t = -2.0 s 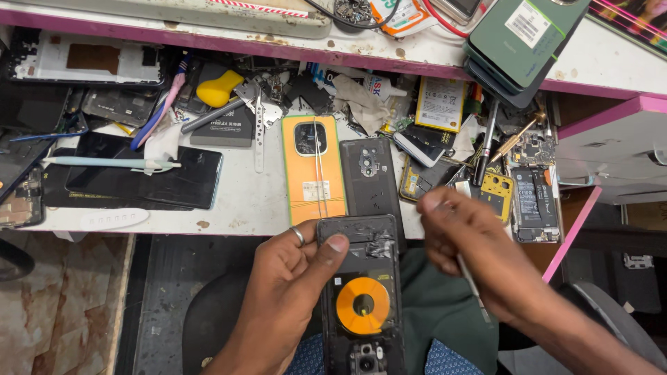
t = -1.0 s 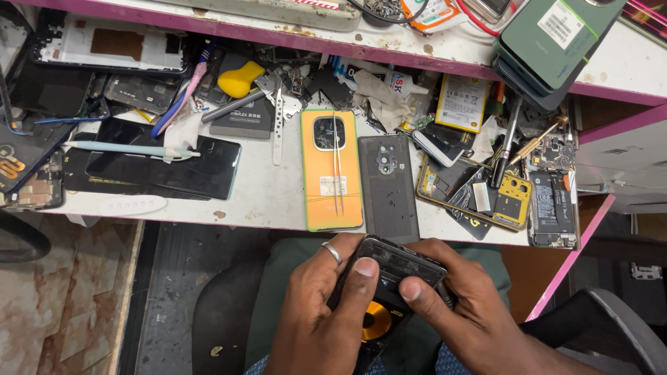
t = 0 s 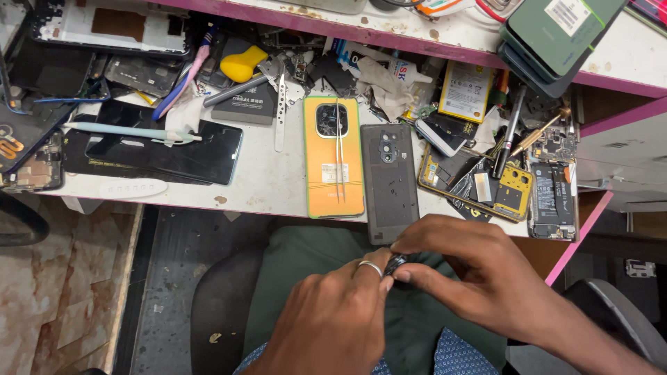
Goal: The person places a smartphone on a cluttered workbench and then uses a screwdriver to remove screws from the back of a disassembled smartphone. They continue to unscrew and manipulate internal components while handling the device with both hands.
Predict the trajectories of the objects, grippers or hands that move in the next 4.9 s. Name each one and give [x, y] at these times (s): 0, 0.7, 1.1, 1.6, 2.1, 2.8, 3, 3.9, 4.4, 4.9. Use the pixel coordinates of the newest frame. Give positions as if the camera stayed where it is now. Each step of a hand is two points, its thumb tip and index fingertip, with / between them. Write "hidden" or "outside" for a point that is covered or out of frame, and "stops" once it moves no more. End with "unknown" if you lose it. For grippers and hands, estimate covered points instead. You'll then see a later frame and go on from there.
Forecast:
opened black smartphone with orange coil: [394, 267] [374, 283] [373, 287] [343, 298] [353, 298] [350, 291] stops
silver precision screwdriver with red cap: hidden hidden [420, 259] [436, 245] [451, 250] [459, 269] [440, 250] [480, 187] [467, 188] [457, 187]
left hand: [384, 285]/[378, 258] [373, 297]/[362, 278] [373, 289]/[367, 272] [358, 237]/[366, 240] [366, 234]/[375, 243] [348, 229]/[358, 242] [345, 226]/[356, 238] stops
right hand: [405, 273]/[399, 250] [386, 288]/[382, 276] [390, 285]/[380, 270] [417, 254]/[391, 262] [415, 265]/[398, 270] [437, 206]/[423, 224] [440, 207]/[431, 204] [464, 188]/[487, 179] [453, 190]/[475, 180] [442, 192]/[463, 186]

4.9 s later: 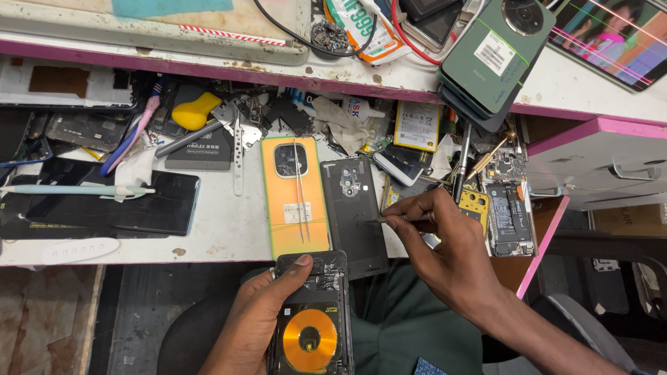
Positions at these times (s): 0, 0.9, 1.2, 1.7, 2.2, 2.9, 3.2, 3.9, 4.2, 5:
silver precision screwdriver with red cap: [406, 218] [428, 201] [434, 197] [430, 204] [412, 226] [405, 233] [405, 232] [396, 260] [385, 279] [391, 282]
left hand: [306, 259]/[319, 273] [308, 258]/[322, 268] [317, 263]/[322, 272] [316, 263]/[322, 271] [316, 263]/[326, 273] [321, 265]/[330, 277] [322, 265]/[331, 278] [322, 269]/[330, 285] [328, 276]/[330, 300] [330, 281]/[338, 296]
right hand: [394, 222]/[411, 216] [418, 200]/[437, 191] [431, 191]/[452, 184] [434, 196]/[451, 189] [419, 215]/[429, 208] [407, 221]/[418, 215] [406, 221]/[417, 215] [390, 270]/[415, 251] [384, 307]/[398, 282] [382, 318]/[389, 289]

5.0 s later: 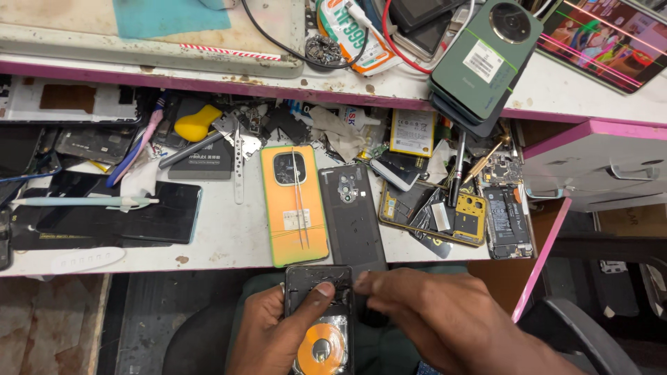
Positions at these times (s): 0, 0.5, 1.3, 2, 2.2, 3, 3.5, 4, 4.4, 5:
opened black smartphone with orange coil: [321, 335] [321, 334] [314, 336] [316, 339] [316, 339] [329, 350] [328, 359] stops
silver precision screwdriver with red cap: [386, 285] [389, 287] [435, 197] [408, 209] [406, 208] [395, 225] [363, 270] [364, 268] [360, 271] [351, 309]
left hand: [329, 285]/[337, 300] [328, 285]/[332, 307] [323, 280]/[326, 300] [324, 282]/[327, 302] [325, 282]/[327, 303] [340, 301]/[341, 324] [343, 314]/[334, 344] [341, 311]/[332, 345] [339, 311]/[335, 342] [333, 309]/[326, 335]
right hand: [378, 320]/[384, 291] [383, 298]/[382, 273] [423, 207]/[437, 191] [402, 215]/[415, 210] [401, 213]/[412, 208] [406, 210]/[405, 207] [375, 254]/[371, 249] [374, 256]/[371, 246] [372, 257]/[372, 247] [362, 320]/[388, 296]

